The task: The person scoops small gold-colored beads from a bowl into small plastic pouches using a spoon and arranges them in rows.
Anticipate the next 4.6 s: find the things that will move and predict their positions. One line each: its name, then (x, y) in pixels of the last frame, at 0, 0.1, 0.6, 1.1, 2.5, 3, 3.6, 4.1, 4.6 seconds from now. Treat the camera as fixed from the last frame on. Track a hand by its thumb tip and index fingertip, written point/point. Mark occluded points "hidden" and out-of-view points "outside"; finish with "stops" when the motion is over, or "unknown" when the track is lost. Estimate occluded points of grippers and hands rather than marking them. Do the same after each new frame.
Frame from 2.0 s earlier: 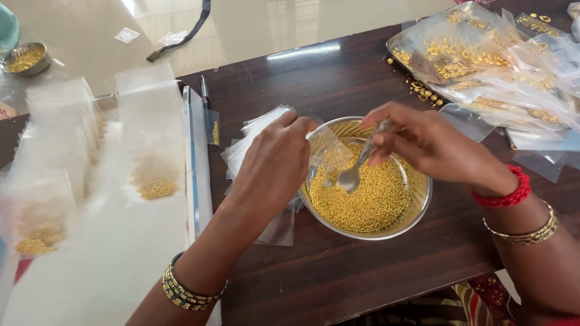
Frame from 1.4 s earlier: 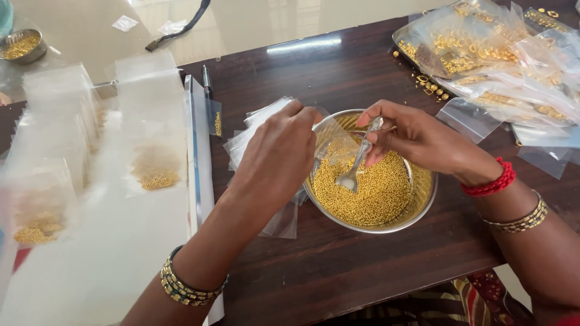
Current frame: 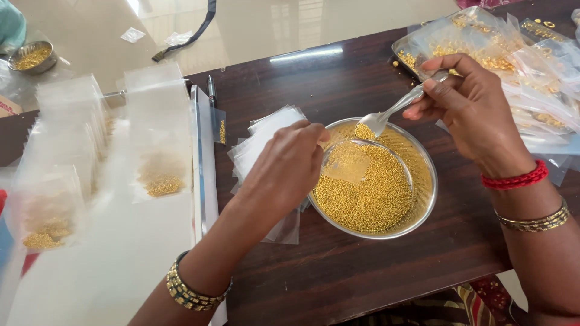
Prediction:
metal spoon: (401, 103) (405, 100) (398, 106) (399, 105) (411, 94) (401, 120) (398, 121) (396, 123) (395, 125)
small clear plastic pouch: (345, 160) (348, 163) (350, 162) (349, 163) (355, 172) (139, 228) (54, 231) (61, 224) (61, 224)
left hand: (322, 146)/(327, 140) (327, 148)/(330, 142) (329, 154)/(332, 146) (330, 154)/(333, 145) (326, 150)/(332, 142) (103, 208)/(116, 195) (29, 203)/(27, 215) (81, 188)/(59, 176) (288, 161)/(277, 138)
right hand: (431, 79)/(423, 68) (435, 77)/(430, 62) (429, 84)/(425, 63) (426, 86)/(424, 65) (447, 76)/(449, 62) (426, 98)/(422, 85) (422, 103)/(417, 87) (419, 108)/(414, 89) (411, 115)/(413, 89)

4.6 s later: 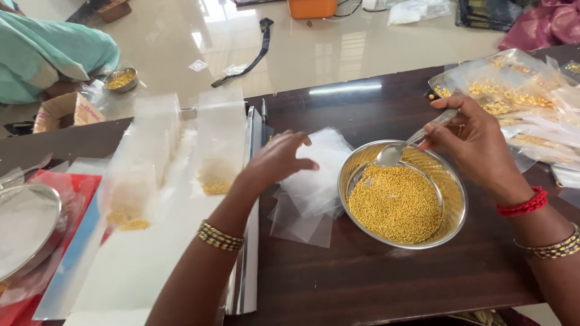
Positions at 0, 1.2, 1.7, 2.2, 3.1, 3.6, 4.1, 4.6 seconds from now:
metal spoon: (416, 137) (409, 153) (394, 160) (397, 165) (402, 176) (400, 146) (387, 158) (387, 161)
small clear plastic pouch: (319, 161) (335, 150) (348, 155) (366, 164) (371, 151) (350, 151) (354, 154) (355, 154)
left hand: (318, 164)/(309, 145) (339, 135)/(327, 126) (343, 128)/(330, 127) (352, 137)/(341, 138) (364, 162)/(363, 142) (327, 138)/(336, 132) stops
right hand: (431, 128)/(433, 106) (426, 143)/(412, 137) (392, 189)/(389, 151) (391, 170)/(389, 155) (395, 172)/(397, 163) (413, 139)/(408, 120) (397, 149)/(389, 126) (397, 148)/(392, 132)

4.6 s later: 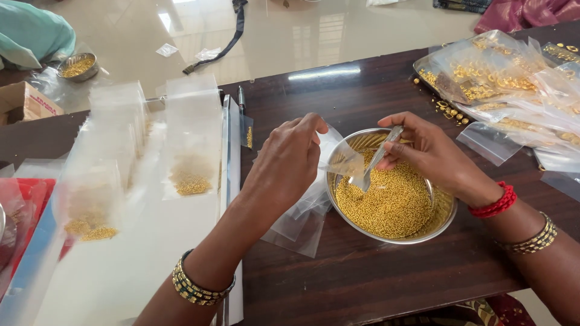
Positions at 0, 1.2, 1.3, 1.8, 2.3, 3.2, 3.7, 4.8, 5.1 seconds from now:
metal spoon: (376, 158) (405, 124) (405, 124) (407, 118) (403, 130) (401, 133) (414, 114) (405, 130) (403, 132)
small clear plastic pouch: (343, 155) (348, 179) (351, 182) (357, 184) (358, 184) (359, 179) (356, 174) (102, 233) (94, 233)
left hand: (314, 140)/(320, 132) (320, 157)/(331, 153) (325, 161)/(333, 157) (343, 162)/(345, 156) (343, 160)/(347, 152) (341, 159)/(344, 154) (332, 156)/(338, 150) (96, 222)/(35, 210) (146, 240)/(61, 219)
right hand: (386, 145)/(380, 128) (426, 111)/(422, 93) (426, 109)/(422, 92) (438, 102)/(434, 80) (426, 117)/(426, 90) (425, 124)/(427, 98) (440, 103)/(444, 80) (426, 116)/(426, 97) (423, 120)/(423, 101)

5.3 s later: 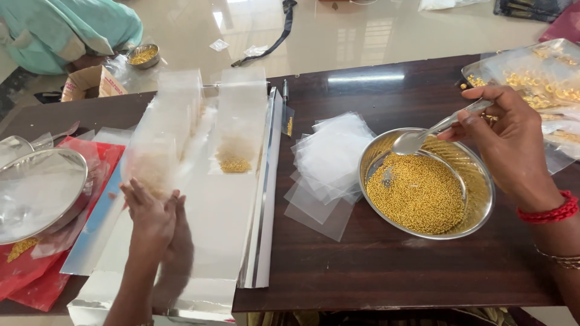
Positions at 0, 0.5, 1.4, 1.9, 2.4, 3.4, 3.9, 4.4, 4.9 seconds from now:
metal spoon: (441, 125) (443, 126) (441, 127) (441, 128) (439, 130) (435, 131) (431, 130) (411, 151) (431, 140)
small clear plastic pouch: (150, 181) (152, 175) (156, 170) (156, 167) (153, 169) (154, 164) stops
small clear plastic pouch: hidden hidden hidden hidden hidden (339, 145) (353, 131) (396, 144) (408, 124)
left hand: (180, 194)/(130, 180) (183, 182)/(120, 171) (182, 175)/(132, 171) (191, 174)/(126, 163) (189, 175)/(126, 160) (337, 157)/(328, 144) (346, 111)/(338, 115) (387, 124)/(374, 125) (337, 135)/(330, 114)
right hand: (463, 114)/(465, 94) (465, 114)/(467, 95) (463, 115)/(462, 96) (462, 115)/(462, 97) (461, 117)/(461, 98) (452, 129)/(450, 107) (455, 132)/(438, 124) (425, 152)/(415, 142) (448, 126)/(437, 129)

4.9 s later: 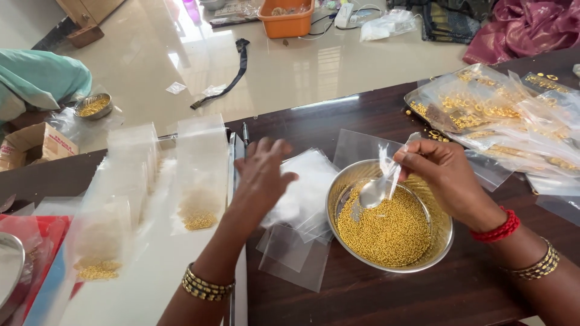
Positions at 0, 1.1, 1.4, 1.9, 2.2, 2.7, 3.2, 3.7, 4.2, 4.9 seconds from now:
metal spoon: (390, 172) (391, 159) (390, 185) hidden hidden hidden (374, 198) (391, 171) (373, 188) (389, 160)
small clear plastic pouch: (367, 158) (352, 166) (347, 167) (360, 171) (352, 172) (353, 173) (349, 173) (334, 162) (335, 157) (332, 157)
left hand: (301, 174)/(291, 153) (338, 178)/(329, 180) (338, 183)/(329, 165) (353, 190)/(346, 175) (341, 173)/(338, 173) (331, 179)/(335, 164) (327, 172)/(335, 159) (306, 160)/(316, 152) (310, 161)/(316, 151) (310, 161)/(318, 145)
right hand: (403, 158)/(394, 162) (404, 154)/(395, 148) (396, 190)/(385, 176) (377, 199)/(368, 179) (380, 202)/(365, 185) (378, 200)/(368, 181) (374, 197)/(362, 181) (398, 156)/(394, 135) (379, 171)/(372, 163) (404, 139)/(400, 129)

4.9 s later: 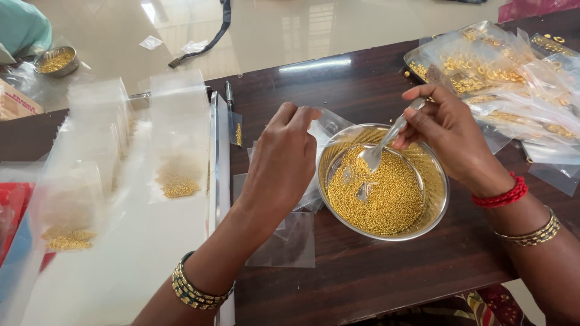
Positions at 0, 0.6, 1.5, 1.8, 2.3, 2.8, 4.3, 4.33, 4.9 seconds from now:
metal spoon: (391, 133) (401, 124) (419, 105) (415, 108) (405, 118) (408, 118) (408, 125) (407, 125) (398, 127)
small clear plastic pouch: (332, 129) (334, 129) (345, 140) (352, 150) (357, 157) (360, 159) (108, 223) (93, 226) (73, 220)
left hand: (306, 132)/(317, 115) (306, 132)/(314, 113) (321, 144)/(329, 122) (334, 155)/(335, 132) (339, 161)/(342, 137) (338, 162)/(342, 140) (62, 211)/(62, 227) (53, 213)/(54, 230) (49, 199)/(1, 195)
right hand: (410, 110)/(405, 98) (423, 100)/(420, 89) (454, 82)/(454, 72) (451, 84)/(449, 72) (436, 98)/(444, 80) (433, 100)/(442, 79) (429, 113)/(435, 93) (428, 113)/(434, 93) (416, 114)/(420, 95)

